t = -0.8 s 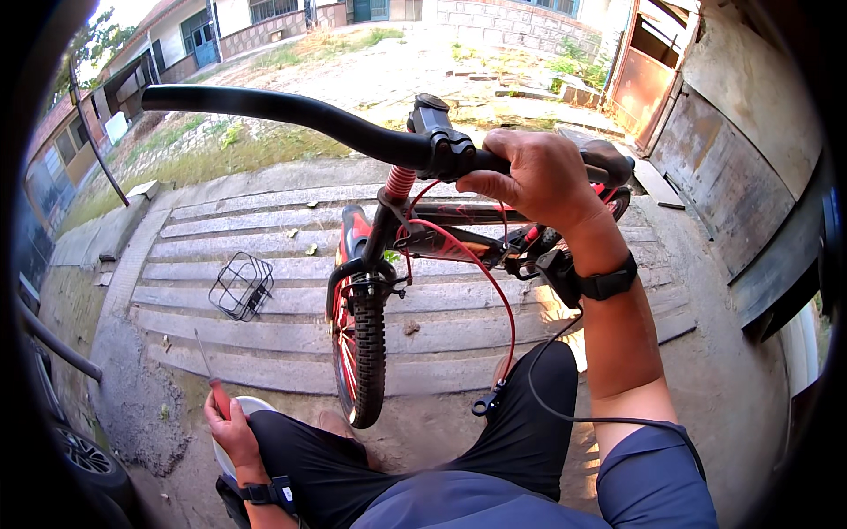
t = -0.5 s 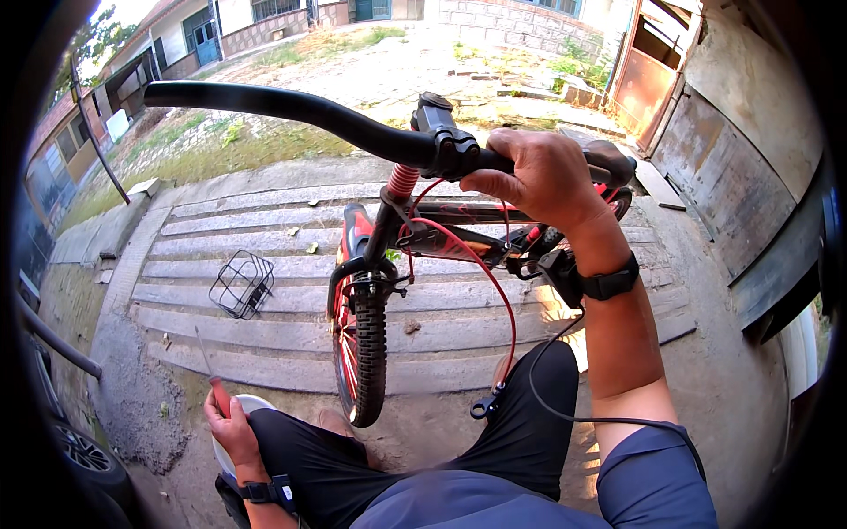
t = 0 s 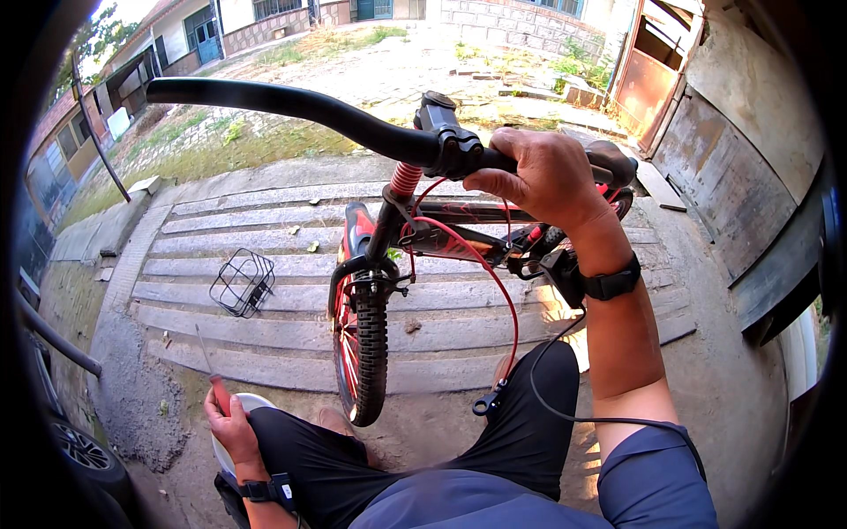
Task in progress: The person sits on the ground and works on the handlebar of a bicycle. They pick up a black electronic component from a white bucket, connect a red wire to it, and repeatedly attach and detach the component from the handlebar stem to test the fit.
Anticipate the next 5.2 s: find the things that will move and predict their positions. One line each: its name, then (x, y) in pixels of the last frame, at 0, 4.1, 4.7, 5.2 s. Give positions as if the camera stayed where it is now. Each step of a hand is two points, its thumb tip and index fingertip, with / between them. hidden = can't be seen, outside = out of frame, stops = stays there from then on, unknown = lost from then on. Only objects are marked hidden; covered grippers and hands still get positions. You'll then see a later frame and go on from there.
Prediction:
screwdriver with orange-red handle: (217, 385) (280, 450) stops
left hand: (230, 397)/(215, 386) (367, 508)/(366, 505) (278, 454)/(266, 448) (272, 449)/(256, 436)

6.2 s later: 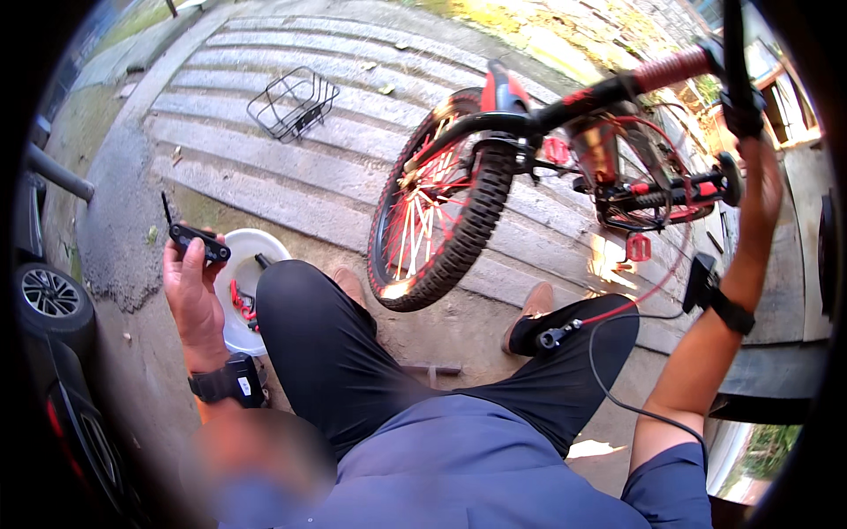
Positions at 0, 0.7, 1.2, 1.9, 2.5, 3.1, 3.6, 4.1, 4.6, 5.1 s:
black and red bicycle: (582, 103) (586, 98) (584, 99) (595, 93) (595, 93) (595, 93) (595, 93) (595, 93) (609, 96) (640, 139)
black folding hex key multi-tool: (199, 243) outside outside (472, 67) (549, 166) (546, 166) (542, 168) (514, 159) (641, 166) (710, 153)
left hand: (199, 240)/(194, 225) outside outside (455, 65)/(462, 11) (531, 164)/(547, 94) (521, 138)/(565, 116) (516, 140)/(557, 114) (512, 134)/(536, 115) (630, 193)/(654, 107) (684, 149)/(736, 111)
right hand: (750, 142)/(744, 127) (732, 132)/(733, 123) (738, 135)/(734, 130) (741, 178)/(760, 158) (566, 197)/(592, 141) (557, 216)/(585, 151) (554, 214)/(585, 153) (760, 159)/(774, 138) (695, 120)/(715, 68) (703, 116)/(716, 68)

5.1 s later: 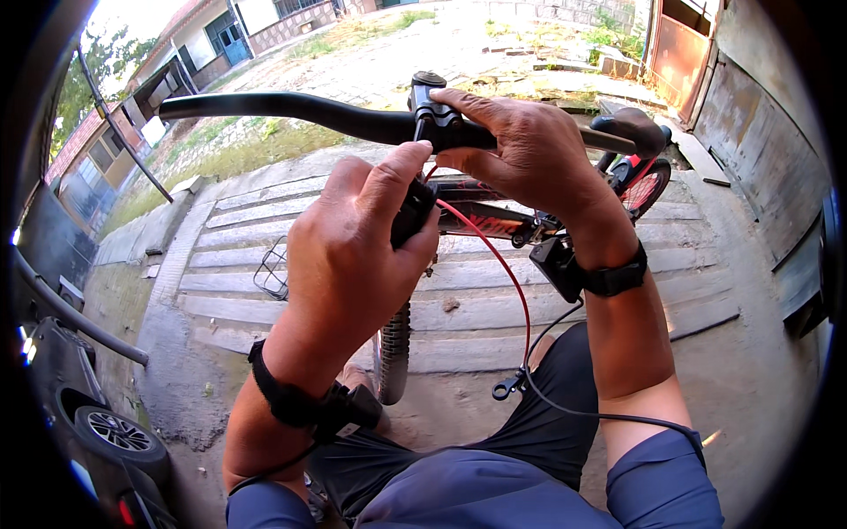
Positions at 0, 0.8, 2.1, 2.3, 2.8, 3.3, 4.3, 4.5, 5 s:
black and red bicycle: (443, 209) (439, 205) (460, 209) (405, 199) (396, 207) stops
black folding hex key multi-tool: (412, 212) (409, 207) (440, 237) (375, 281) (369, 357) (365, 375) (351, 393) (367, 392) (403, 389)
left hand: (414, 217)/(417, 151) (404, 209)/(423, 151) (407, 175)/(424, 168) (315, 238)/(385, 206) (326, 314)/(398, 281) (323, 330)/(398, 296) (317, 338)/(405, 328) (322, 351)/(411, 324) (373, 359)/(421, 328)
right hand: (441, 163)/(444, 99) (437, 158)/(443, 98) (436, 160)/(440, 100) (447, 156)/(455, 85) (388, 336)/(378, 240) (392, 402)/(378, 272) (386, 358)/(381, 334) (403, 319)/(395, 316) (420, 343)/(418, 329)

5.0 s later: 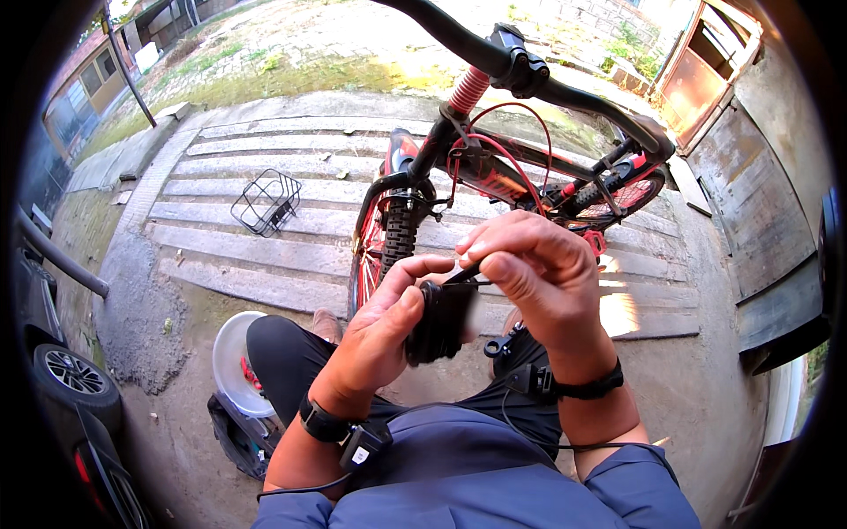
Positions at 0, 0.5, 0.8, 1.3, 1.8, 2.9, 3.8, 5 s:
black folding hex key multi-tool: (439, 319) (449, 326) (446, 326) (443, 326) (434, 302) (448, 330) (460, 339) (443, 237)
left hand: (413, 281)/(452, 261) (423, 278)/(468, 285) (423, 283)/(464, 283) (422, 273)/(463, 284) (409, 265)/(445, 270) (445, 328)/(468, 289) (476, 355)/(477, 300) (454, 267)/(434, 188)
right hand: (476, 265)/(473, 252) (451, 293)/(456, 273) (454, 294)/(464, 281) (452, 311)/(460, 301) (453, 321)/(457, 298) (451, 334)/(450, 298) (460, 311)/(455, 297) (550, 107)/(571, 65)

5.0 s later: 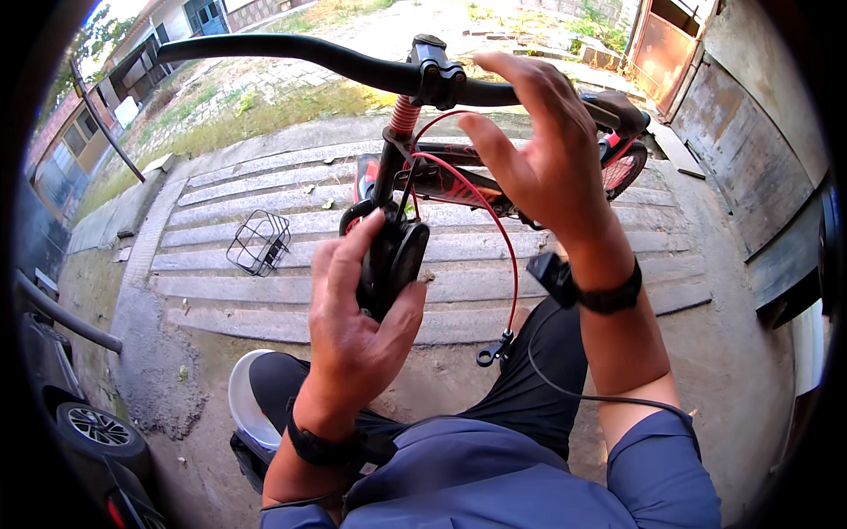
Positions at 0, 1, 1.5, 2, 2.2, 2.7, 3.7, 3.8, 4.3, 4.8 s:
black and red bicycle: (393, 159) (394, 148) (394, 148) (438, 159) (443, 162) (445, 166) (390, 156) (388, 155) (392, 152) (391, 147)
black folding hex key multi-tool: (392, 264) (405, 202) (411, 196) (432, 178) (422, 170) (423, 173) (424, 190) (425, 191) (428, 190) (418, 189)
left hand: (409, 290)/(375, 218) (419, 209)/(391, 162) (422, 202)/(395, 153) (447, 184)/(412, 145) (444, 171)/(408, 143) (448, 162)/(419, 139) (396, 168)/(446, 123) (396, 165)/(443, 130) (426, 167)/(421, 162) (404, 174)/(404, 155)
right hand: (473, 112)/(484, 62) (440, 110)/(435, 52) (438, 109)/(436, 55) (435, 106)/(432, 55) (433, 108)/(432, 53) (434, 106)/(434, 52) (440, 112)/(438, 60) (440, 112)/(439, 59) (440, 110)/(446, 60) (441, 111)/(441, 56)

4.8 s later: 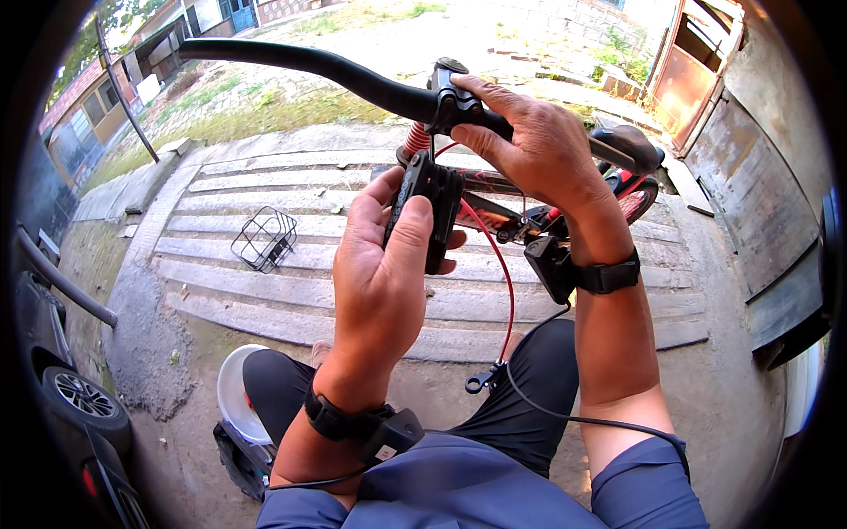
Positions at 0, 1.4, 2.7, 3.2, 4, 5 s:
black and red bicycle: (404, 164) (404, 178) (398, 179) (396, 183) (395, 184) (404, 168)
black folding hex key multi-tool: (425, 212) (428, 217) (431, 221) (433, 218) (446, 244) (445, 198)
left hand: (413, 197)/(415, 176) (388, 208)/(444, 196) (389, 200)/(448, 186) (401, 206)/(447, 187) (416, 210)/(474, 212) (462, 189)/(452, 171)

